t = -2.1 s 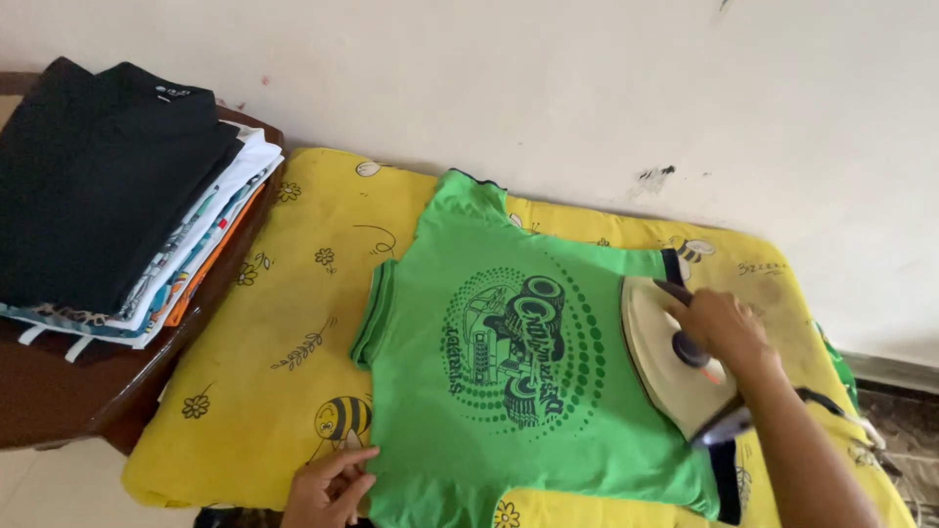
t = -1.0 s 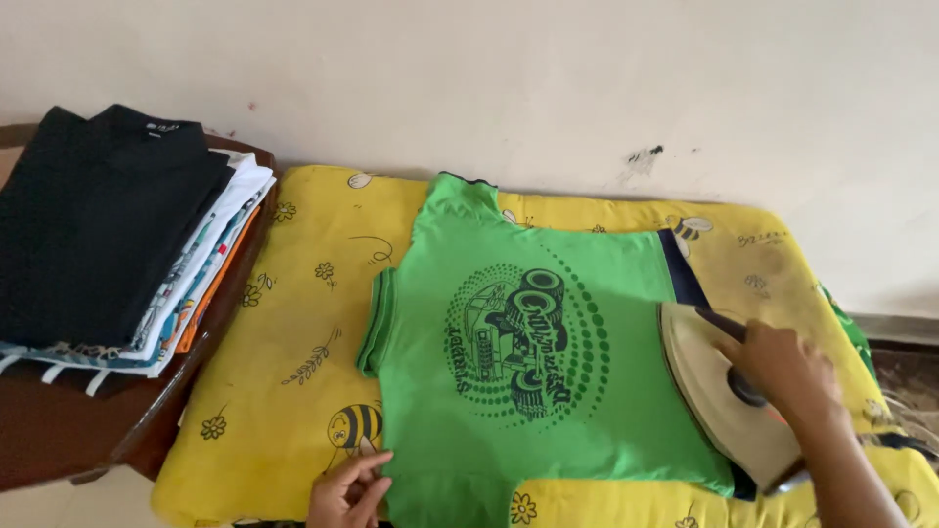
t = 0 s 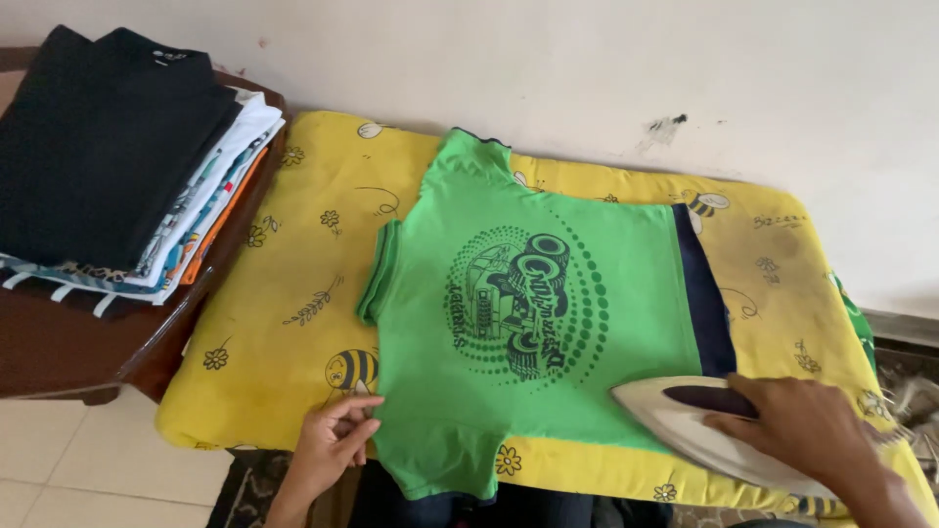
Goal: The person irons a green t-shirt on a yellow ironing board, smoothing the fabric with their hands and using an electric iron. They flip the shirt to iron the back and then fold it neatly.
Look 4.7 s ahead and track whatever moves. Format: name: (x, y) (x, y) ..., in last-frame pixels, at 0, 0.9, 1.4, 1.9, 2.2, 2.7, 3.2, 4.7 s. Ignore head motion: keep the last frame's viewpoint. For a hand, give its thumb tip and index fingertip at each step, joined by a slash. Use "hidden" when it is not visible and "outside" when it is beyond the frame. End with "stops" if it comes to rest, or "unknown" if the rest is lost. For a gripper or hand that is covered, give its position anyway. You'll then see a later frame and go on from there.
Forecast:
cream and purple electric iron: (722, 430) (553, 394) (457, 367) (566, 370) (513, 274) (497, 248) (486, 242) (439, 286)
left hand: (376, 423)/(383, 402) (378, 422)/(386, 403) (381, 423)/(372, 424) (380, 423)/(380, 428) (382, 427)/(378, 430) (384, 425)/(380, 427) (390, 425)/(384, 426) (380, 427)/(374, 430)
right hand: (702, 421)/(739, 411) (524, 401)/(556, 370) (423, 370)/(463, 341) (550, 336)/(573, 319) (495, 233)/(522, 219) (474, 216)/(492, 203) (468, 209)/(484, 192) (409, 261)/(425, 241)

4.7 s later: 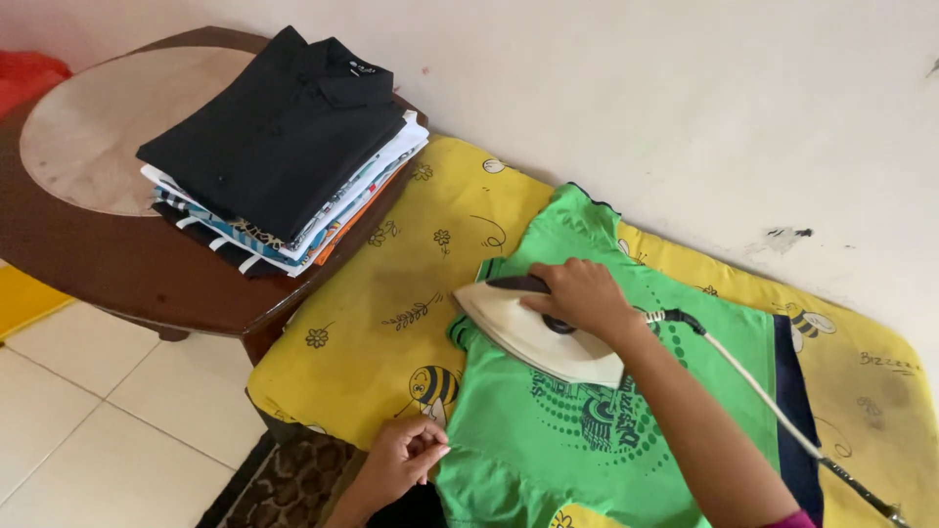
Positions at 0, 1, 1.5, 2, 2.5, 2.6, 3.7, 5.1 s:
cream and purple electric iron: (543, 329) (621, 392) (531, 291) (627, 406) (597, 269) (599, 273) (703, 344) (753, 461)
left hand: (449, 448)/(443, 450) (457, 339)/(455, 333) (487, 370)/(476, 344) (499, 391)/(496, 360) (505, 442)/(501, 401) (504, 445)/(501, 407) (496, 447)/(497, 412) (625, 246)/(619, 246)
right hand: (522, 297)/(540, 282) (606, 365)/(623, 346) (522, 256)/(544, 243) (589, 394)/(629, 369) (556, 237)/(597, 242) (559, 240)/(598, 231) (676, 305)/(715, 310) (671, 281)/(679, 274)

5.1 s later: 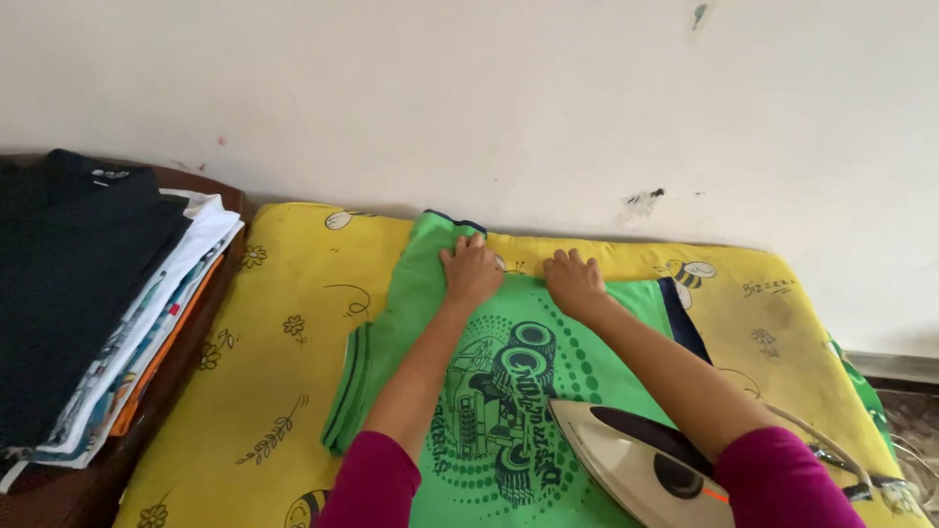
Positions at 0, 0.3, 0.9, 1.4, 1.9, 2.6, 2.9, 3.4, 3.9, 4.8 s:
cream and purple electric iron: (653, 466) (653, 466) (545, 313) (540, 333) (631, 461) (647, 319) (707, 497) (683, 322) (787, 511) outside
left hand: (495, 266)/(490, 266) (490, 269)/(489, 268) (487, 268)/(487, 268) (490, 270)/(489, 251) (300, 402)/(302, 366) (251, 466)/(246, 448) (256, 469)/(249, 451) (252, 470)/(248, 451) (254, 475)/(249, 456) outside
right hand: (549, 286)/(556, 276) (621, 418)/(630, 379) (534, 269)/(524, 252) (530, 282)/(524, 261) (618, 415)/(608, 370) (641, 271)/(637, 255) (700, 447)/(693, 400) (692, 278)/(684, 258) (779, 448)/(800, 415) outside

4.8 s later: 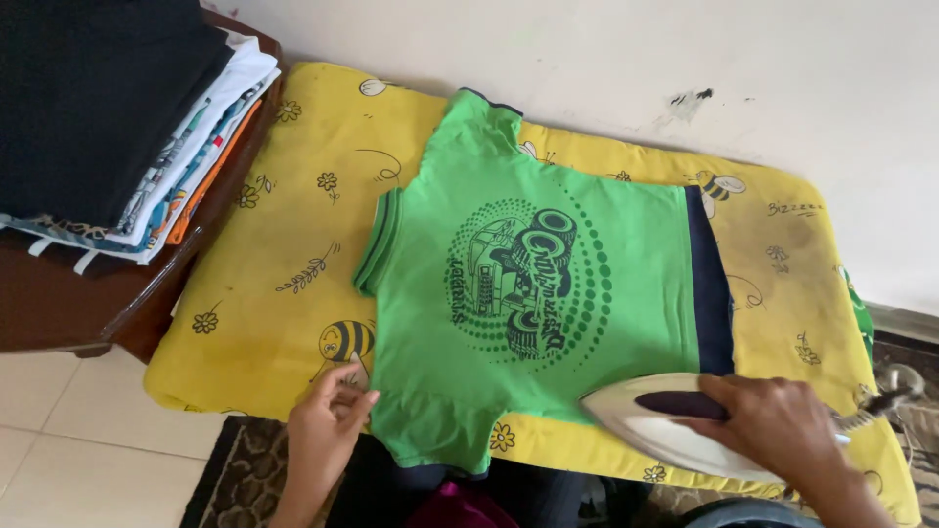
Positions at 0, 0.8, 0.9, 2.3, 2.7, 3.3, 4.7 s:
cream and purple electric iron: (693, 424) (590, 396) (624, 390) (521, 222) (628, 376) (622, 242) (735, 411)
left hand: (376, 398)/(360, 367) (362, 396)/(348, 353) (364, 396)/(339, 354) (369, 405)/(346, 362) stops
right hand: (681, 418)/(718, 402) (562, 389)/(605, 373) (595, 373)/(639, 359) (484, 197)/(519, 183) (608, 358)/(650, 344) (602, 197)/(637, 209) (744, 367)/(744, 325)

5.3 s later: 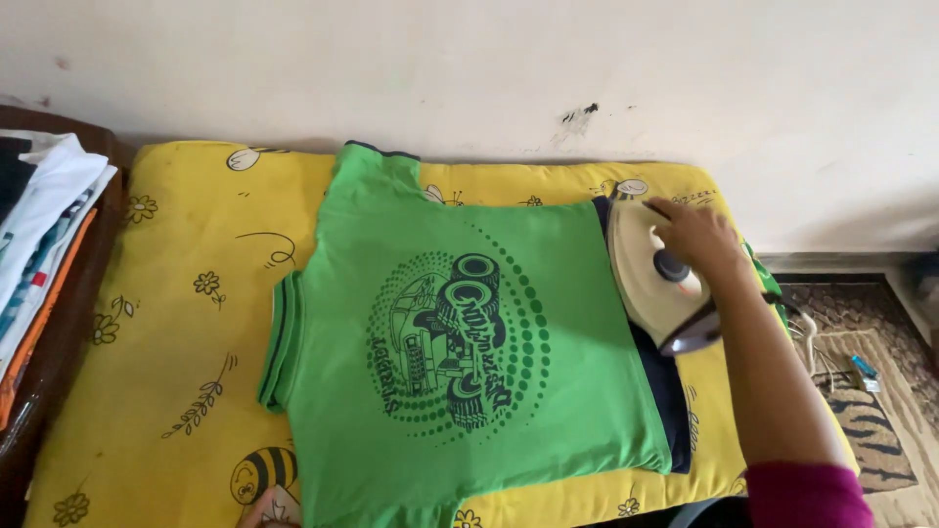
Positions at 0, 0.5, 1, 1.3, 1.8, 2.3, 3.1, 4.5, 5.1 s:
cream and purple electric iron: (663, 274) (740, 352) (737, 338) stops
green printed t-shirt: (462, 345) (462, 345) (463, 349) (465, 318) (464, 297) (466, 306) (469, 298) stops
right hand: (668, 233)/(649, 202) (745, 307)/(727, 274) (670, 476)/(653, 444) (674, 336)/(663, 322) (628, 298)/(650, 284) (643, 329)/(658, 320) (617, 310)/(630, 317) (602, 306)/(603, 309) (575, 337)/(597, 297)

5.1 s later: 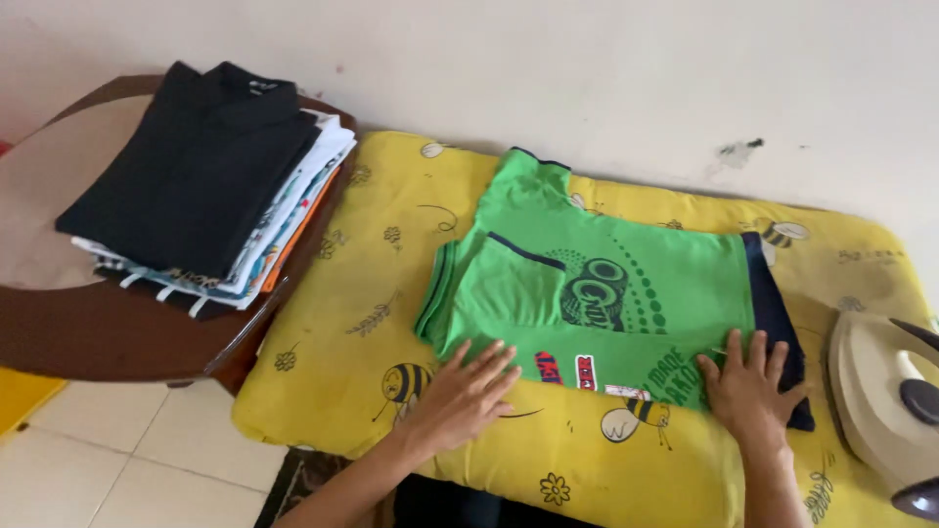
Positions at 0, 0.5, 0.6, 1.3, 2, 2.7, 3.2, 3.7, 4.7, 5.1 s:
cream and purple electric iron: (898, 411) (898, 411) (898, 411) (898, 411) (898, 411) (898, 411) (898, 411) (831, 415) (733, 374) (708, 363)
left hand: (507, 402)/(518, 361) (445, 349)/(441, 353) (450, 347)/(440, 343) (518, 353)/(531, 314) (648, 377)/(640, 337) (705, 345)/(694, 336) (724, 352)/(715, 327) (673, 327)/(650, 336) (592, 329)/(586, 323) (525, 326)/(520, 302)
right hand: (701, 357)/(733, 326) (491, 253)/(505, 248) (491, 251)/(505, 247) (534, 264)/(539, 235) (710, 367)/(724, 342) (756, 340)/(772, 350) (892, 335)/outside (786, 375)/(843, 375) (703, 358)/(732, 343) (675, 355)/(702, 333)

